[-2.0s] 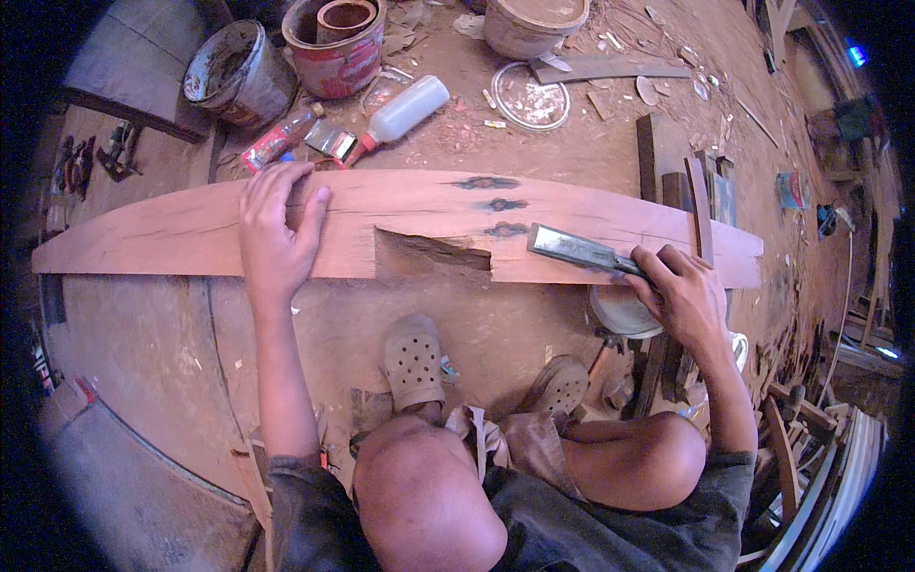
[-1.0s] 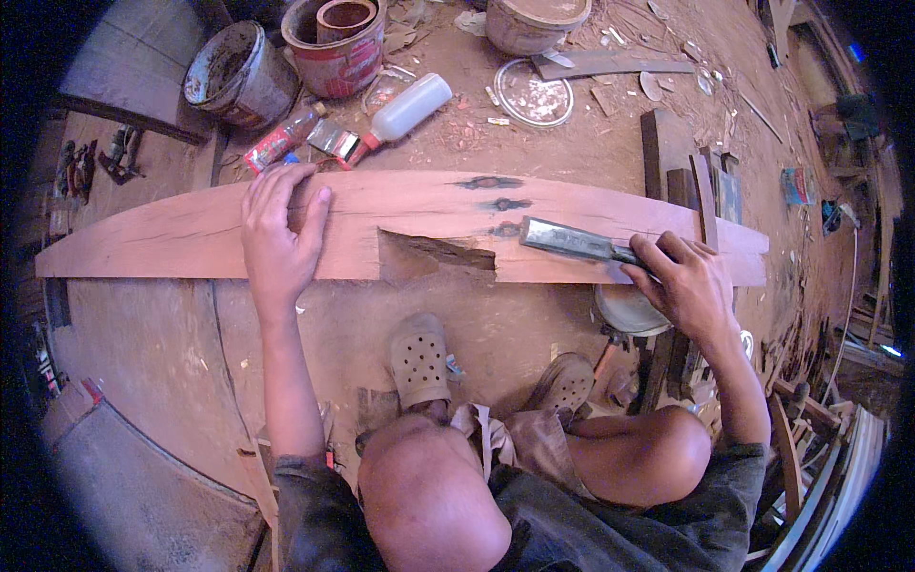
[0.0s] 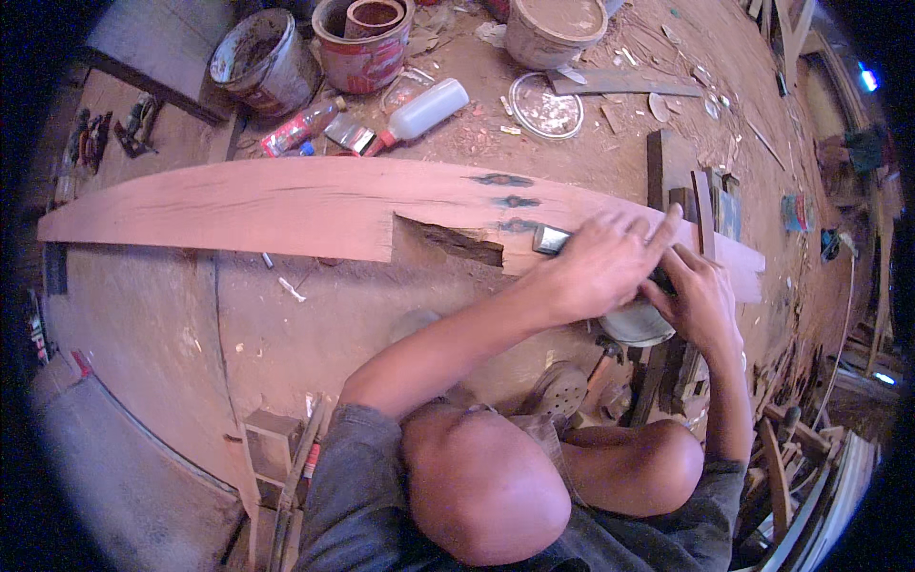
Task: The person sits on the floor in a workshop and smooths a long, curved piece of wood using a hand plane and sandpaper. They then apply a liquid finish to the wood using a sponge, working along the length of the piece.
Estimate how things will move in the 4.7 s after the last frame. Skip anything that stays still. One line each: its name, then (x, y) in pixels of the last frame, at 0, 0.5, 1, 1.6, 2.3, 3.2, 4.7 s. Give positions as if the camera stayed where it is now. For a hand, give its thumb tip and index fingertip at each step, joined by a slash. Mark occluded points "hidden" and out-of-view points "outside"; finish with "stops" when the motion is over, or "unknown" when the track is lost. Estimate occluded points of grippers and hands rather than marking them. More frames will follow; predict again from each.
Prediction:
wide chisel with wooden handle: (555, 242) (632, 259) (625, 260) (620, 256) (631, 258) (622, 251) (602, 252)
left hand: (628, 279)/(664, 214) (662, 295)/(651, 253) (654, 294)/(640, 253) (651, 285)/(638, 249) (655, 283)/(643, 252) (650, 276)/(636, 246) (629, 277)/(621, 248)
right hand: (644, 283)/(658, 260) (682, 283)/(690, 264) (676, 280)/(685, 266) (672, 275)/(681, 262) (677, 274)/(686, 258) (672, 267)/(682, 252) (662, 271)/(673, 253)

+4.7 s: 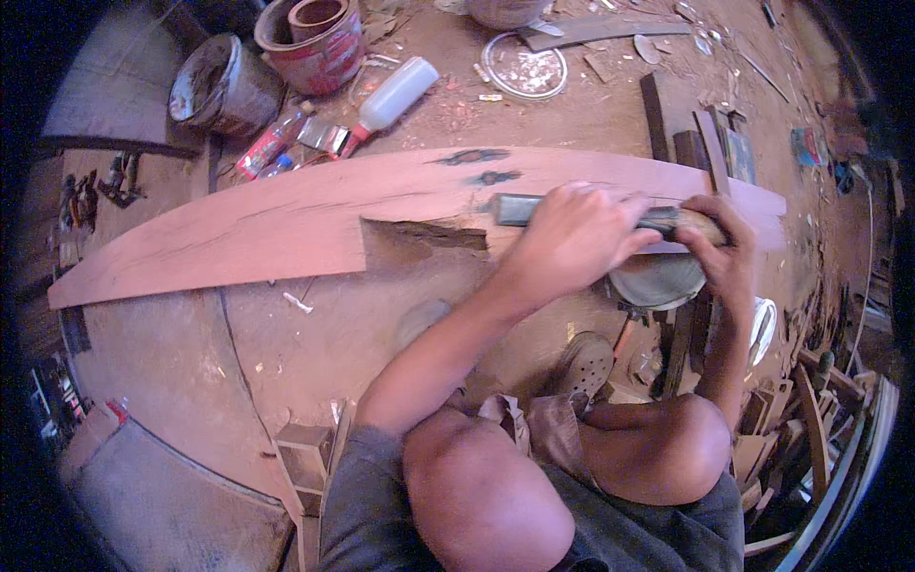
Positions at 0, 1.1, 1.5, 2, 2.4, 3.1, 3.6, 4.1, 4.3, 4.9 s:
wide chisel with wooden handle: (612, 216) (624, 223) (649, 222) (615, 216) (622, 220) (617, 212) (629, 213) (603, 210) (608, 215) (623, 180)
left hand: (645, 242)/(633, 209) (657, 244)/(649, 213) (674, 247)/(662, 224) (645, 237)/(637, 210) (650, 239)/(644, 212) (649, 235)/(640, 209) (651, 236)/(642, 206) (635, 234)/(630, 203) (637, 233)/(627, 206) (655, 204)/(669, 171)
right hand: (681, 231)/(691, 210) (683, 238)/(695, 222) (704, 239)/(710, 220) (680, 232)/(691, 212) (686, 236)/(694, 219) (685, 229)/(694, 210) (685, 228)/(695, 211) (670, 225)/(682, 206) (667, 226)/(678, 208) (687, 194)/(695, 178)

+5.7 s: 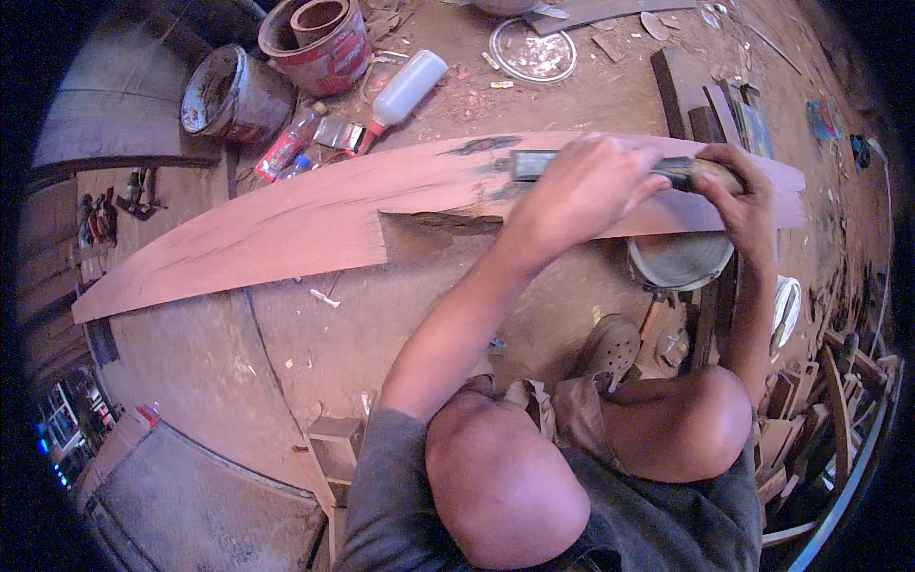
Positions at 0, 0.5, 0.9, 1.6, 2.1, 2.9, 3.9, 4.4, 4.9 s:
wide chisel with wooden handle: (632, 169) (644, 172) (620, 173) (639, 167) (618, 164) (638, 164) (624, 162) (649, 146) (644, 139)
left hand: (660, 187)/(659, 159) (670, 186)/(667, 159) (656, 189)/(650, 159) (668, 185)/(660, 160) (656, 184)/(656, 155) (663, 187)/(663, 155) (652, 178)/(661, 147) (675, 166)/(665, 146) (672, 156)/(659, 140)
right hand: (691, 180)/(700, 160) (701, 177)/(707, 164) (686, 179)/(693, 163) (697, 173)/(703, 159) (683, 174)/(692, 158) (694, 174)/(701, 158) (683, 170)/(691, 153) (711, 155)/(714, 143) (706, 144)/(711, 132)

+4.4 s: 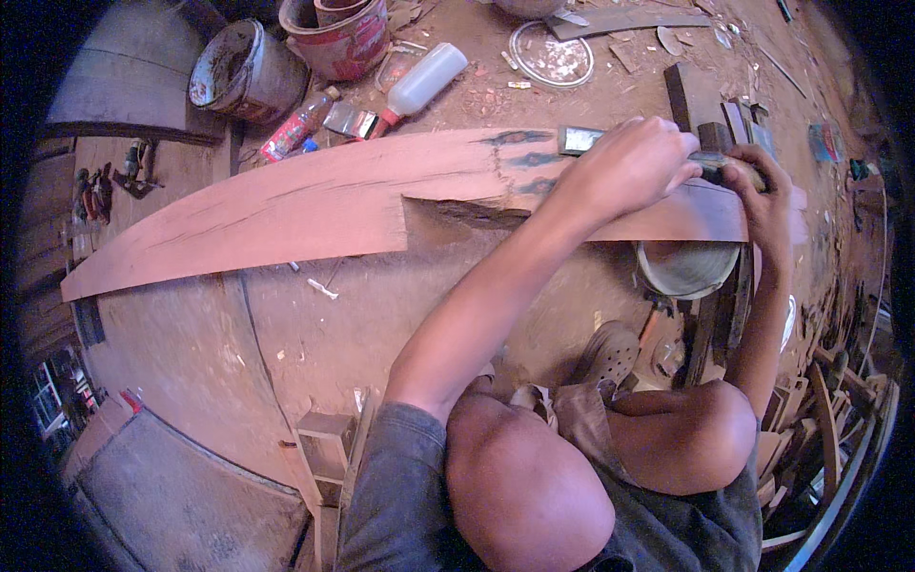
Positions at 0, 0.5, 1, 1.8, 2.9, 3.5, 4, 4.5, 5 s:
wide chisel with wooden handle: (666, 154) (662, 147) (653, 144) (647, 149) (608, 145) (605, 145) (615, 143) (662, 150) (647, 148)
left hand: (692, 175)/(682, 155) (690, 165)/(678, 149) (675, 161)/(666, 145) (669, 164)/(661, 145) (644, 160)/(637, 139) (637, 157)/(630, 136) (635, 158)/(631, 136) (679, 173)/(669, 159) (665, 166)/(656, 151)
right hand: (724, 167)/(727, 156) (720, 156)/(725, 145) (710, 154)/(715, 142) (700, 157)/(705, 144) (682, 154)/(688, 139) (673, 151)/(681, 136) (673, 147)/(681, 135) (711, 164)/(717, 150) (699, 157)/(706, 144)

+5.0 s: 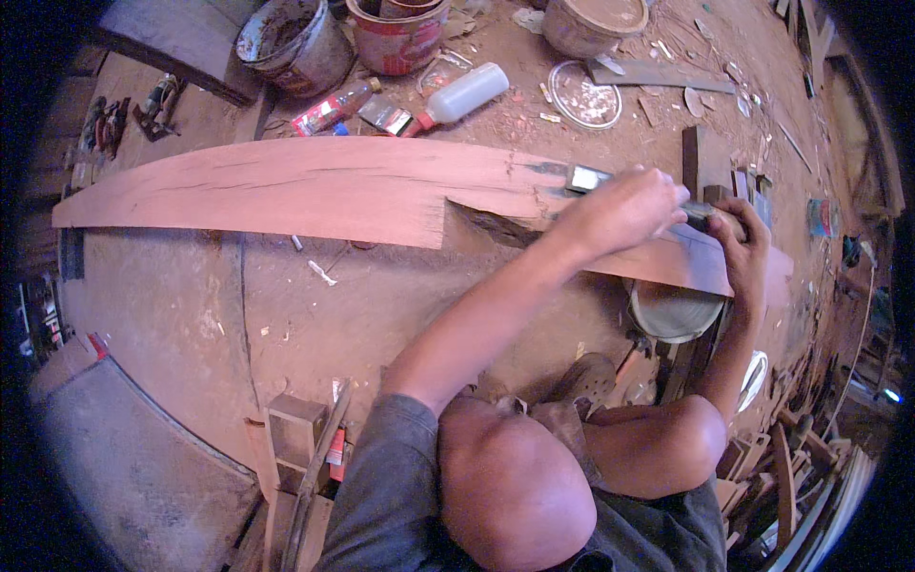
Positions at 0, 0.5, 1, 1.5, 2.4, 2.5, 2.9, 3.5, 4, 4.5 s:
wide chisel with wooden handle: (661, 197) (638, 187) (657, 194) (638, 187) (658, 242) (686, 268) (600, 375) (576, 364) (588, 354) (578, 348)
left hand: (675, 216)/(668, 201) (658, 205)/(661, 182) (666, 209)/(672, 190) (660, 205)/(661, 189) (675, 281)/(686, 266) (687, 316)/(701, 302) (491, 246)/(498, 192) (526, 247)/(535, 161) (526, 270)/(529, 170) (534, 328)/(568, 259)
right hand: (705, 213)/(712, 202) (689, 204)/(697, 195) (702, 208)/(710, 201) (691, 204)/(700, 196) (682, 296)/(696, 267) (686, 327)/(700, 300) (596, 399)/(607, 403) (580, 386)/(591, 384) (582, 381)/(594, 375) (575, 378)/(591, 366)

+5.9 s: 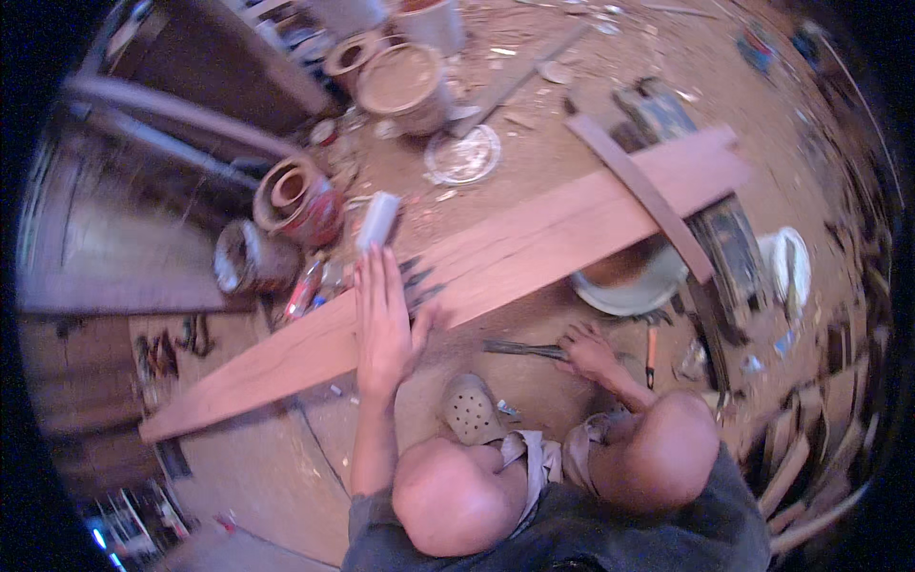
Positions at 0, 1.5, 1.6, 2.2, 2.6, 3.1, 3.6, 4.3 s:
metal putty knife: hidden (794, 284) (792, 282) (798, 311) (803, 316) (803, 319) (797, 324) (827, 327)
thin curved dark wood strip: (645, 193) (645, 193) (645, 193) (645, 193) (645, 193) (645, 193) (648, 212) (639, 221)
left hand: (446, 315)/(405, 256) (417, 362)/(394, 306) (423, 362)/(401, 305) (442, 347)/(421, 317) (426, 334)/(411, 306) (498, 310)/(485, 264) (631, 233)/(650, 190) (627, 245)/(631, 199)
right hand: (559, 365)/(562, 343) (792, 301)/(800, 302) (796, 300)/(806, 300) (801, 308)/(805, 312) (799, 308)/(789, 310) (800, 312)/(791, 323) (799, 311)/(791, 330) (812, 330)/(825, 332)

